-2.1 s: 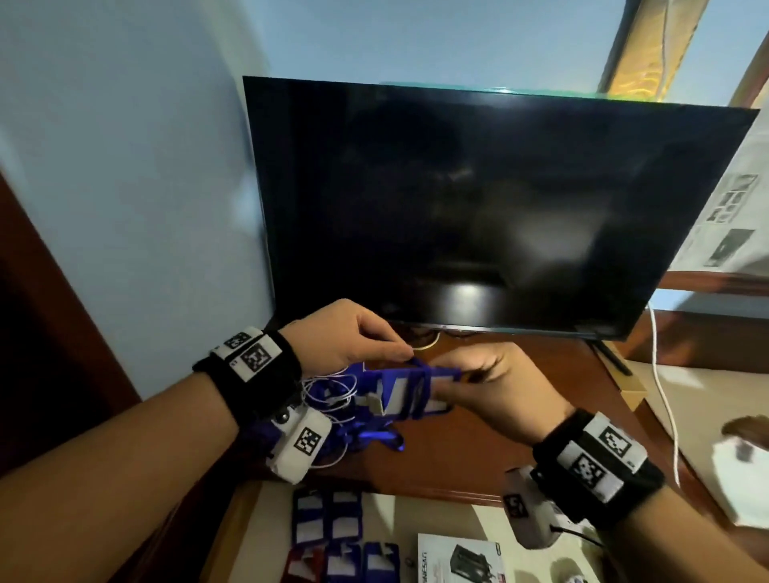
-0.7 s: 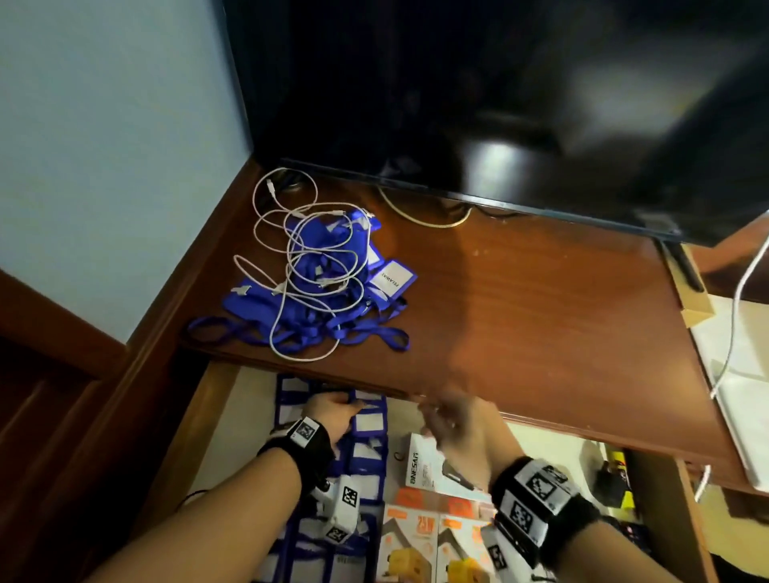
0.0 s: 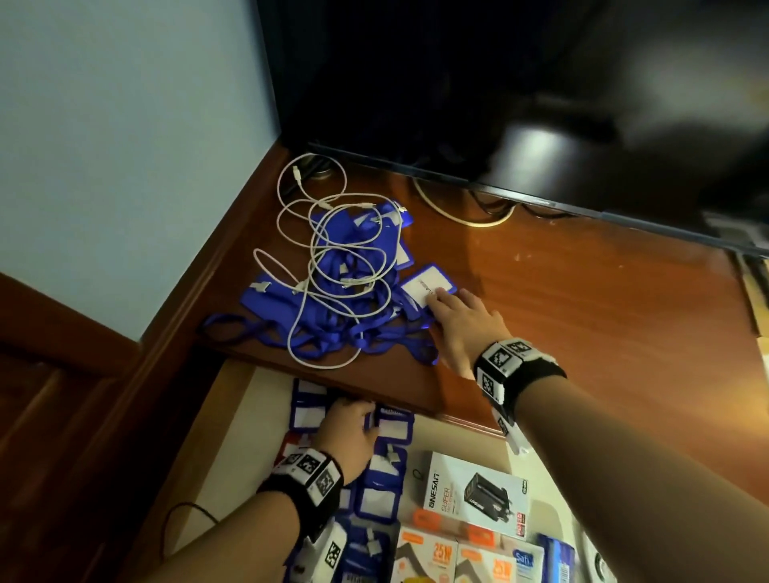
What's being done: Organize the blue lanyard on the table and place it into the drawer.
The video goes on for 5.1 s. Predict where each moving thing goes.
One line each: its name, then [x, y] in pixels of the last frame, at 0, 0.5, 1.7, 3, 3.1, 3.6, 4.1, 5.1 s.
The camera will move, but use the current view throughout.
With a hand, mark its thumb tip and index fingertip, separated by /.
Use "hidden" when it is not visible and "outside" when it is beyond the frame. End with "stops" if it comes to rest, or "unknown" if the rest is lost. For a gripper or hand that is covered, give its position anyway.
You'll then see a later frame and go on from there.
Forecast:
blue lanyard with badge holder: [427, 290] [479, 371] outside outside outside outside outside [514, 406]
left hand: [376, 423]/[372, 402] [361, 444]/[361, 407] [678, 294]/[639, 198] [639, 392]/[561, 428] [735, 479]/[602, 505] outside [676, 333]/[699, 363] unknown
right hand: [441, 343]/[430, 294] [478, 404]/[487, 384] unknown

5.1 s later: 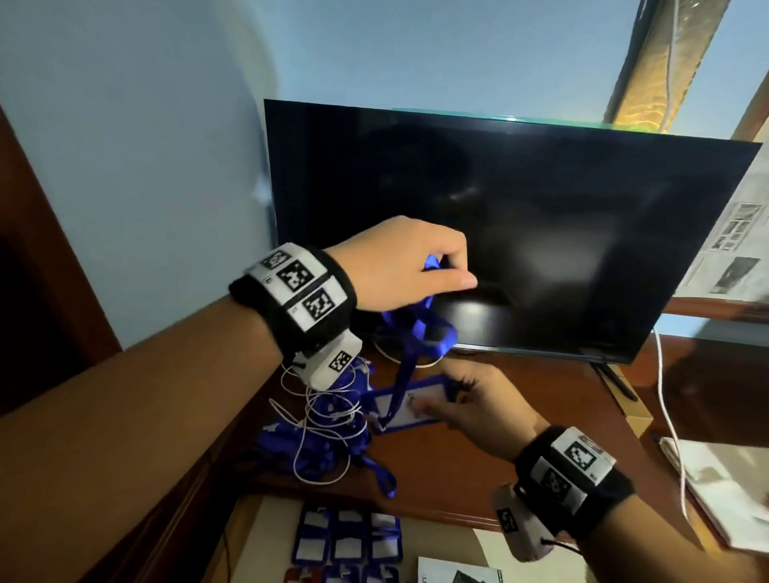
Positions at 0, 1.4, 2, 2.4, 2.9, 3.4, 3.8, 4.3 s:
blue lanyard with badge holder: [411, 403] [474, 329] [411, 434] [396, 420] [357, 475] outside outside outside
left hand: [469, 279]/[452, 281] [435, 354]/[439, 361] [416, 378]/[400, 383] [388, 404]/[403, 402] [338, 488]/[350, 475] outside outside outside
right hand: [415, 403]/[420, 395] [492, 332]/[488, 331] [423, 430]/[422, 428] [413, 421]/[409, 412] [367, 471]/[378, 507] outside [356, 543]/[369, 550] [357, 456]/[359, 442]

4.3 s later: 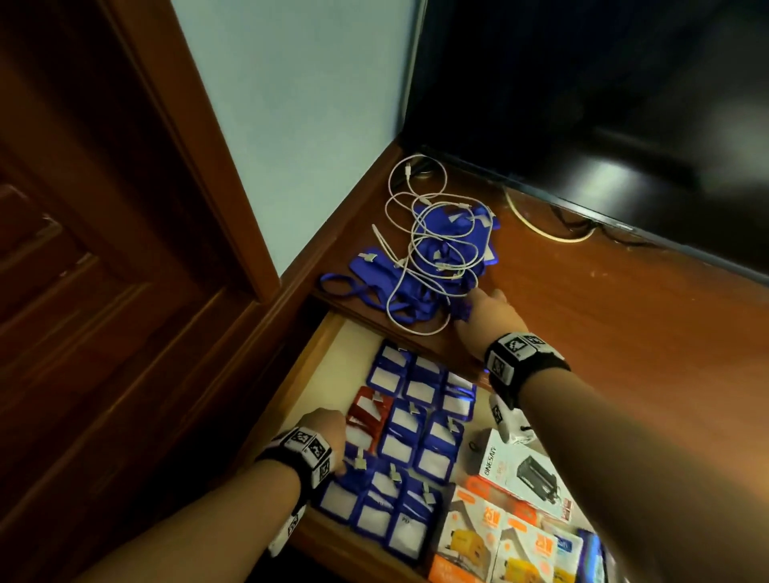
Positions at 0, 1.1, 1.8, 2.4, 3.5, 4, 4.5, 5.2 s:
blue lanyard with badge holder: [461, 301] outside outside outside outside outside outside outside
left hand: [344, 472]/[334, 443] [650, 315]/[618, 209] outside [607, 213]/[668, 117] outside outside/[729, 359] outside outside/[728, 343]
right hand: [462, 320]/[465, 306] outside outside outside outside outside outside [727, 313]/[735, 307]

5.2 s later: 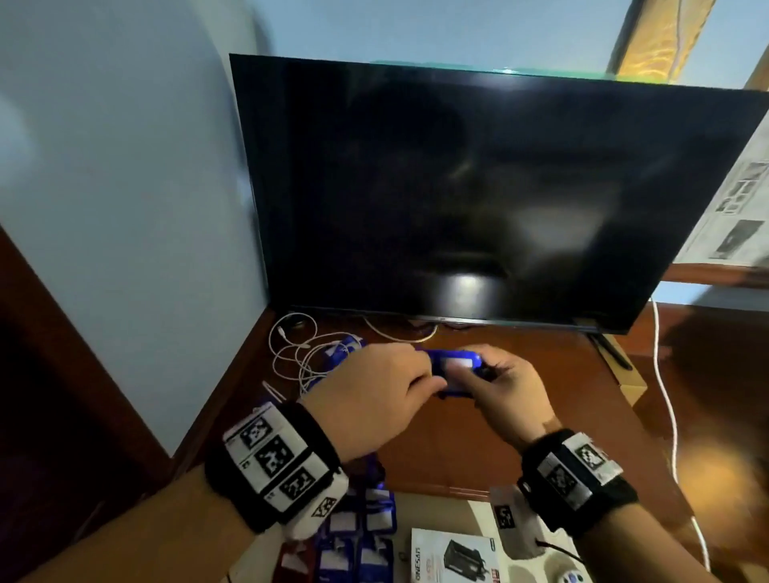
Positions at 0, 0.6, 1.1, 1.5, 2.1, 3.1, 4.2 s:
blue lanyard with badge holder: [449, 371] [384, 401] [351, 492] outside outside outside hidden
blue lanyard with badge holder: hidden hidden hidden hidden hidden [375, 400] [443, 349]
left hand: [446, 376]/[423, 389] [370, 400]/[384, 382] [350, 498]/[359, 485] outside outside [319, 509]/[313, 476] [425, 290]/[446, 299]
right hand: [451, 368]/[449, 365] [408, 392]/[403, 388] [370, 493]/[388, 528] outside [364, 491]/[368, 496] [422, 423]/[428, 424] [478, 312]/[490, 294]

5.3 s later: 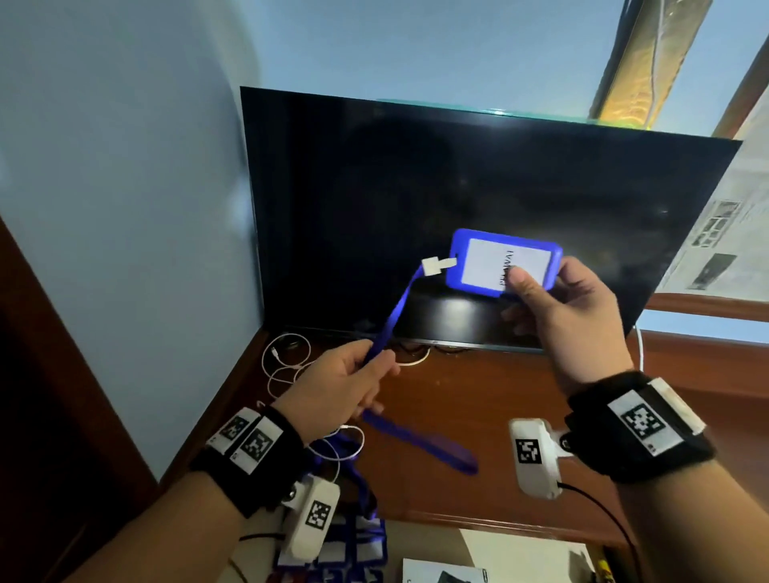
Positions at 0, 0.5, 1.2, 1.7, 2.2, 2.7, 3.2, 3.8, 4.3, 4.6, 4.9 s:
blue lanyard with badge holder: [502, 266] [401, 395] [494, 344] [467, 331] [411, 406] [382, 412] [380, 433] outside outside outside outside
left hand: [393, 353]/[397, 373] [467, 278]/[425, 292] [457, 386]/[426, 412] [411, 352]/[394, 378] [415, 390]/[399, 391] [374, 402]/[394, 401] [361, 441]/[373, 432] outside outside outside outside
right hand: [515, 273]/[516, 273] [415, 395]/[419, 395] [493, 355]/[513, 365] [484, 356]/[491, 357] [417, 406]/[430, 413] [400, 423]/[406, 414] [392, 446]/[399, 429] outside [389, 563]/[388, 551] [368, 503]/[370, 492] [365, 495]/[374, 481]

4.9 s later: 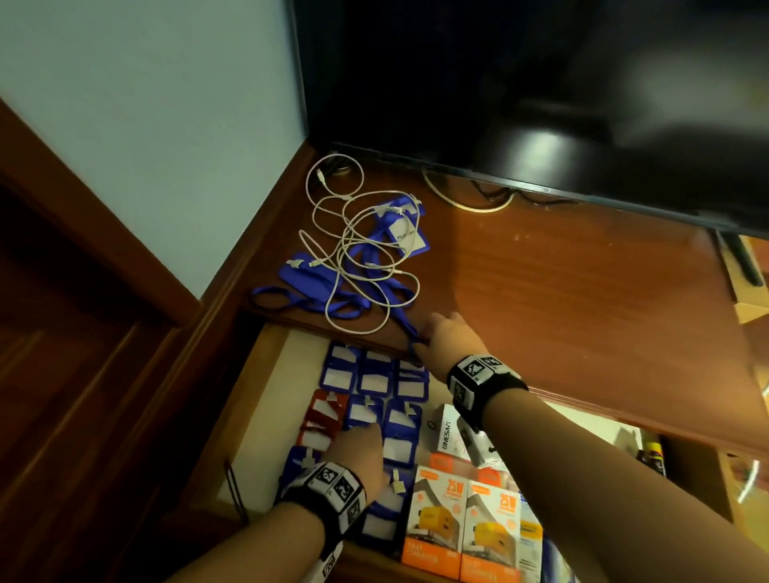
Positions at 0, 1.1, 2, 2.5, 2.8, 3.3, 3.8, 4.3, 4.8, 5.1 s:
blue lanyard with badge holder: [401, 317] [620, 349] [562, 161] [564, 151] [752, 96] outside [643, 147] outside [647, 179] [573, 148]
left hand: [386, 467]/[376, 440] [473, 263]/[475, 187] outside outside outside outside/[643, 18] outside/[731, 14] [577, 125]/[557, 158] outside [587, 74]/[532, 106]
right hand: [416, 346]/[426, 333] outside [608, 217]/[605, 157] [585, 191]/[588, 161] outside outside [655, 137]/[652, 119] outside [637, 191]/[641, 186] [675, 143]/[679, 149]

